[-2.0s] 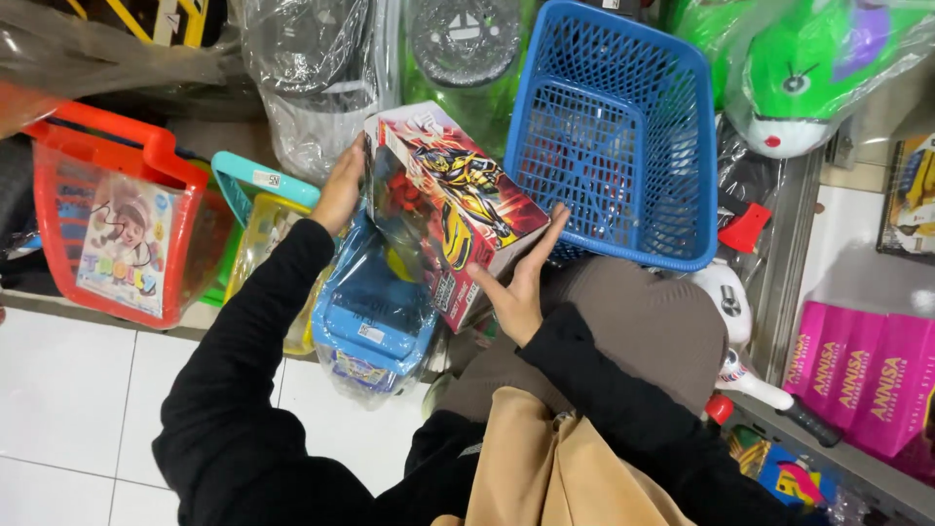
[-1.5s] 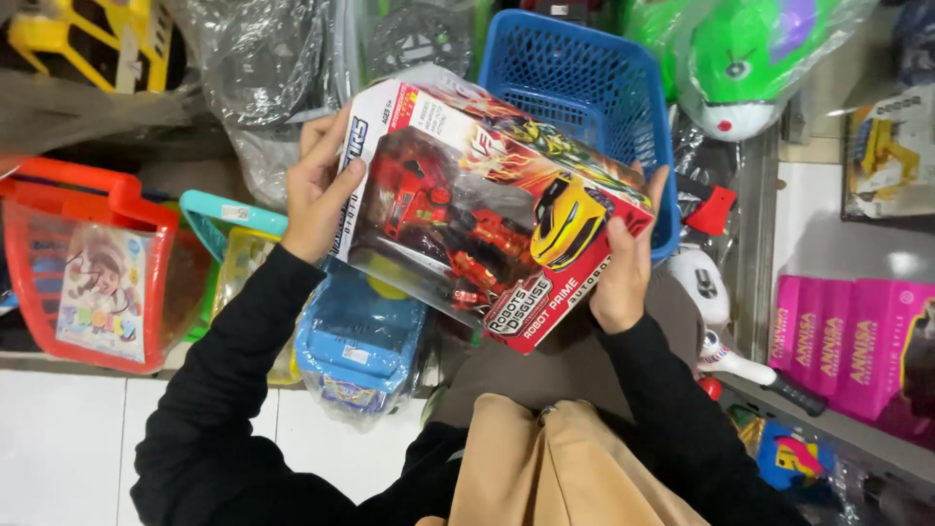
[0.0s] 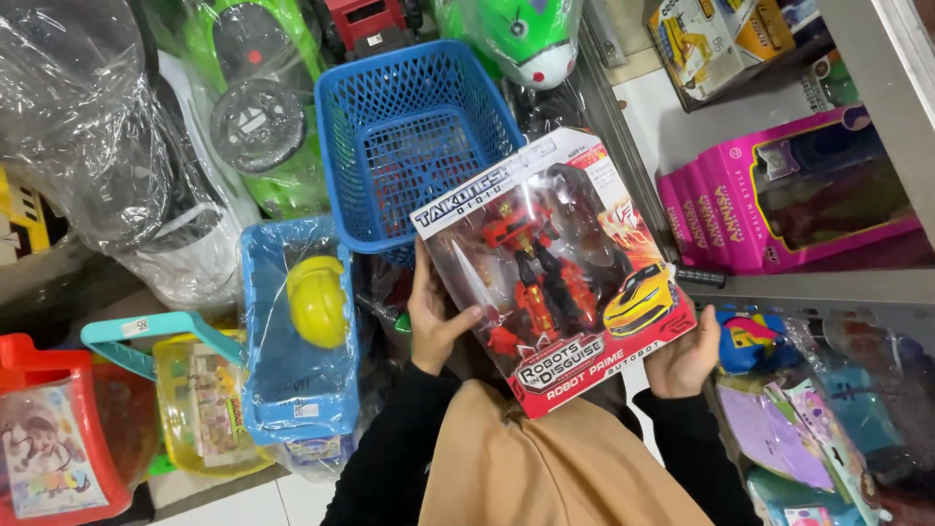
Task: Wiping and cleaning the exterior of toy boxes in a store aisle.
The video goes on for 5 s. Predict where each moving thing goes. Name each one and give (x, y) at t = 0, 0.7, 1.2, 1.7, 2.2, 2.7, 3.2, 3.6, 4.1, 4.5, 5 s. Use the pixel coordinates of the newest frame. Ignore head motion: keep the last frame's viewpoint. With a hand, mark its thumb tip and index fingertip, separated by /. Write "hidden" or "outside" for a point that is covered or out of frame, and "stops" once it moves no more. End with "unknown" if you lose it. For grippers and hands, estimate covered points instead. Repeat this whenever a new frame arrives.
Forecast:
red and white robot toy box: (552, 270) (545, 295) (503, 301) (485, 292) (507, 281) (507, 274) (509, 274) (507, 280) (502, 277) (503, 295) (521, 316)
yellow cleaning cloth: hidden hidden hidden hidden hidden hidden hidden hidden (650, 202) (623, 252) (652, 237)
left hand: (482, 310)/(421, 233) (483, 309)/(442, 224) (435, 313)/(405, 240) (409, 302)/(381, 232) (426, 277)/(399, 211) (422, 270)/(397, 207) (424, 270)/(399, 206) (423, 279)/(398, 214) (425, 282)/(397, 219) (438, 323)/(403, 242) (446, 333)/(419, 253)
right hand: (709, 306)/(671, 278) (646, 260)/(650, 257) (612, 260)/(624, 244) (629, 232)/(639, 231) (601, 226)/(604, 228) (570, 214)/(559, 214) (564, 207)/(550, 196) (620, 218)/(631, 209) (673, 221)/(663, 199) (613, 292)/(608, 257) (645, 284)/(628, 266)

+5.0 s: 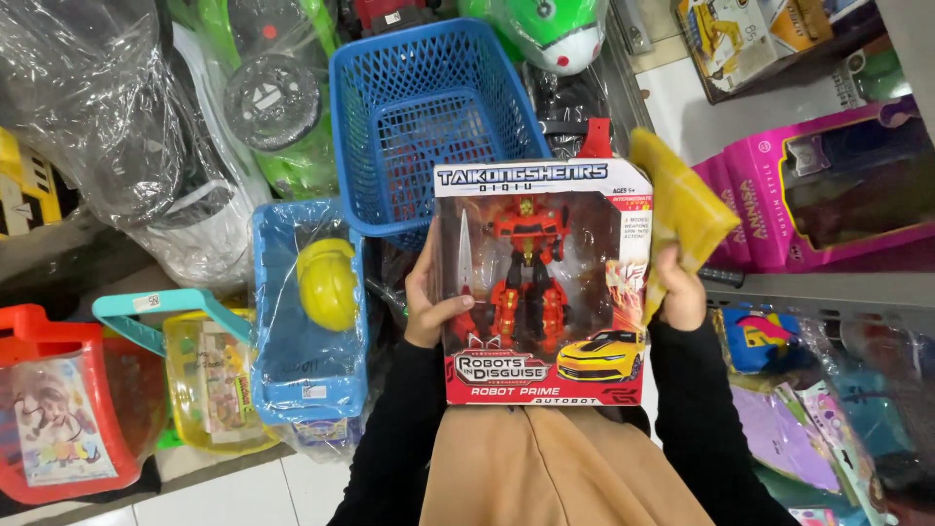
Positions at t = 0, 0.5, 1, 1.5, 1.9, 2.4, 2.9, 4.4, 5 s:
yellow cleaning cloth: (682, 209) (673, 256) (664, 277) (675, 259) (664, 267) (681, 226) (666, 249) (675, 244) (664, 264)
right hand: (672, 258)/(654, 239) (664, 272)/(642, 259) (654, 301)/(645, 279) (661, 288)/(654, 270) (649, 297)/(641, 289) (654, 279)/(643, 257) (637, 295)/(629, 274) (646, 296)/(638, 281) (645, 286)/(636, 271)

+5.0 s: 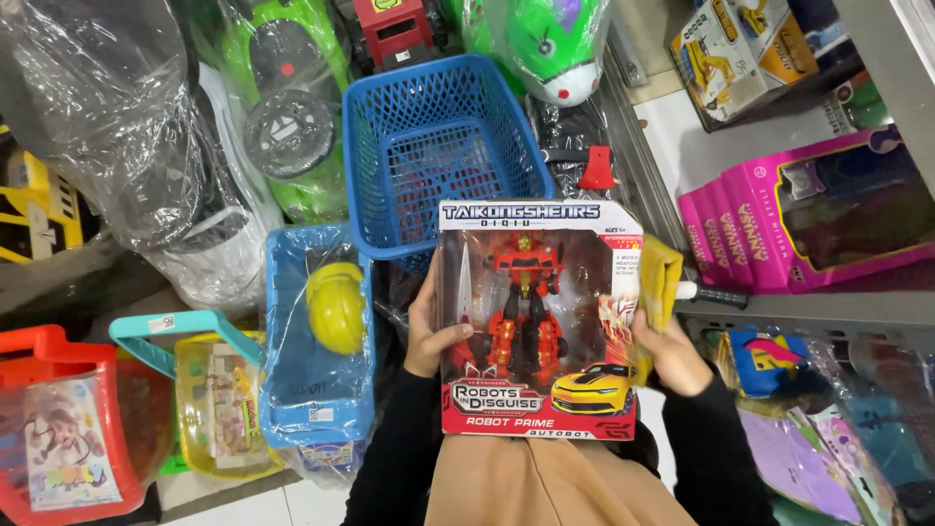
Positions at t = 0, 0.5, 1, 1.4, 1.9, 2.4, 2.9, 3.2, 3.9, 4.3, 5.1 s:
yellow cleaning cloth: (657, 292) (659, 307) (664, 284) (655, 241) (648, 346) (658, 367) (655, 347) (662, 311) (663, 237) (664, 327) (663, 388)
left hand: (468, 328)/(444, 247) (466, 327)/(444, 248) (469, 329)/(448, 249) (470, 333)/(449, 253) (466, 329)/(444, 250) (466, 326)/(445, 248) (462, 328)/(448, 250) (464, 329)/(448, 251) (473, 334)/(462, 254) (467, 325)/(448, 251) (467, 329)/(452, 253)
right hand: (640, 313)/(630, 299) (645, 322)/(637, 307) (644, 326)/(637, 320) (646, 286)/(647, 253) (632, 376)/(642, 320) (641, 399)/(632, 390) (637, 380)/(623, 362) (646, 356)/(641, 329) (667, 267)/(661, 238) (656, 363)/(645, 347) (657, 421)/(647, 397)

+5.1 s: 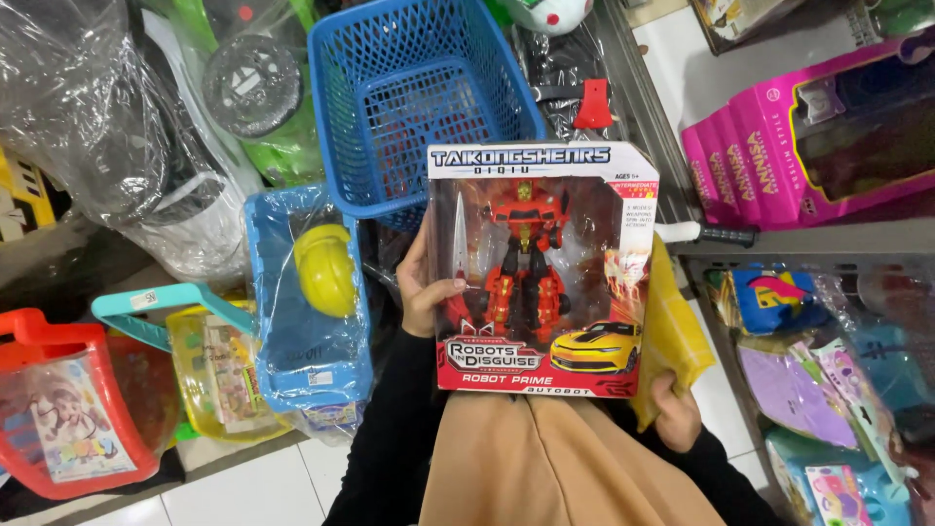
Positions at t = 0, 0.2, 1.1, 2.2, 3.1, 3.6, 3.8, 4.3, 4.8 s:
red and white robot toy box: (539, 270) (543, 277) (541, 271) (600, 297) (660, 316) (675, 310) (667, 303) (675, 308) (684, 299)
yellow cleaning cloth: (671, 333) (674, 254) (650, 137) (752, 325) (830, 315) (816, 331) (761, 385) (793, 356) (841, 330)
left hand: (459, 287)/(438, 206) (460, 289)/(441, 209) (461, 286)/(438, 206) (507, 292)/(502, 201) (569, 296)/(572, 212) (584, 290)/(589, 202) (582, 283)/(581, 198) (587, 287)/(588, 201) (597, 282)/(597, 195)
right hand: (664, 366)/(653, 342) (658, 311)/(663, 278) (680, 165)/(662, 146) (747, 361)/(719, 319) (798, 367)/(777, 348) (797, 375)/(757, 346) (760, 399)/(731, 367) (794, 363)/(755, 328) (838, 357)/(799, 316)

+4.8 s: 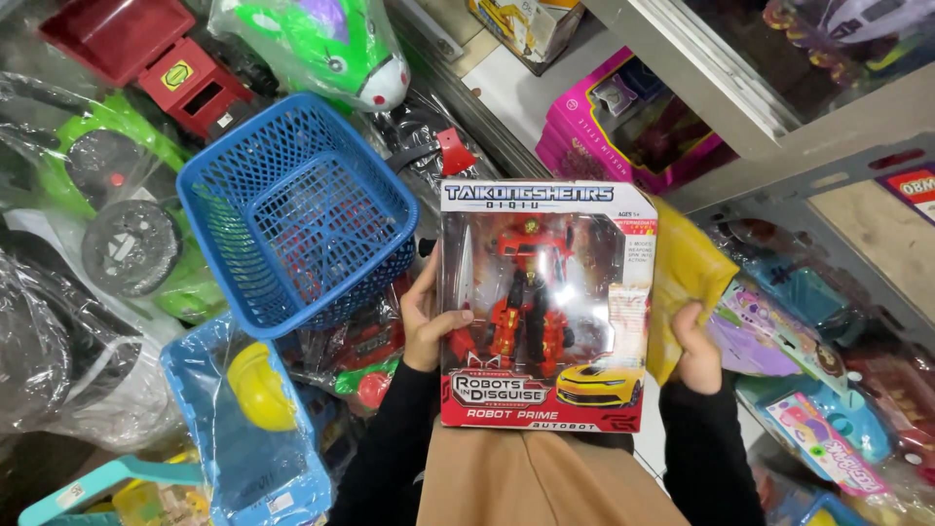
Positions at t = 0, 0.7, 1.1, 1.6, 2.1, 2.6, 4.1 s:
red and white robot toy box: (545, 304) (542, 302) (531, 293) (536, 304) (524, 318) (547, 294) (538, 298)
yellow cleaning cloth: (690, 278) (669, 297) (659, 315) (645, 276) (676, 279) (697, 244) (697, 268)
left hand: (464, 318)/(445, 242) (462, 315)/(437, 240) (455, 283)/(394, 203) (442, 237)/(455, 176) (396, 317)/(379, 266) (432, 330)/(410, 274) (427, 334)/(423, 284)
right hand: (693, 303)/(660, 277) (670, 320)/(642, 297) (650, 340)/(637, 317) (644, 309)/(632, 280) (686, 317)/(678, 286) (697, 285)/(668, 265) (690, 309)/(681, 301)

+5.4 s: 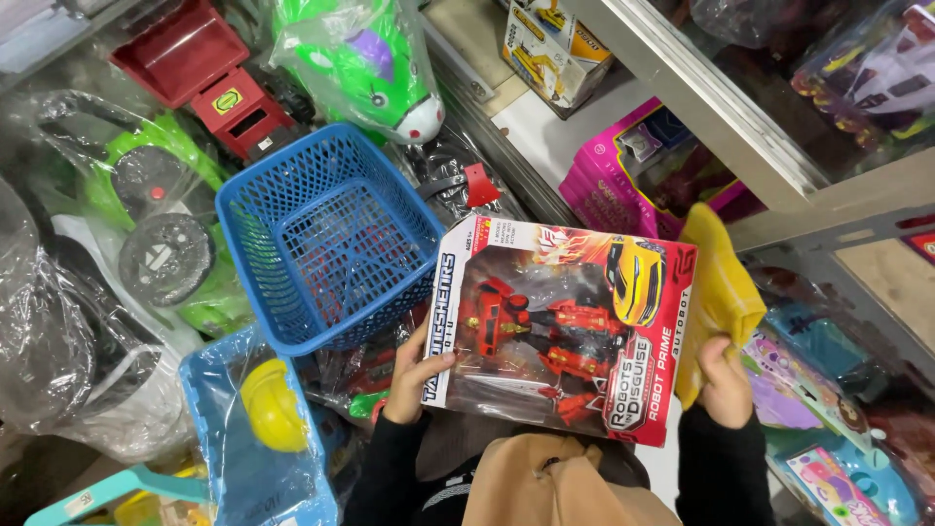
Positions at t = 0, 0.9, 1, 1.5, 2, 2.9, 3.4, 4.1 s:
yellow cleaning cloth: (719, 292) (718, 284) (702, 256) (691, 233) (707, 303) (692, 346) (693, 377) (695, 237)
right hand: (719, 331)/(696, 305) (716, 317)/(691, 293) (708, 301)/(676, 283) (699, 280)/(679, 261) (687, 351)/(666, 349) (688, 373)/(661, 357) (700, 379)/(671, 359) (703, 278)/(675, 264)

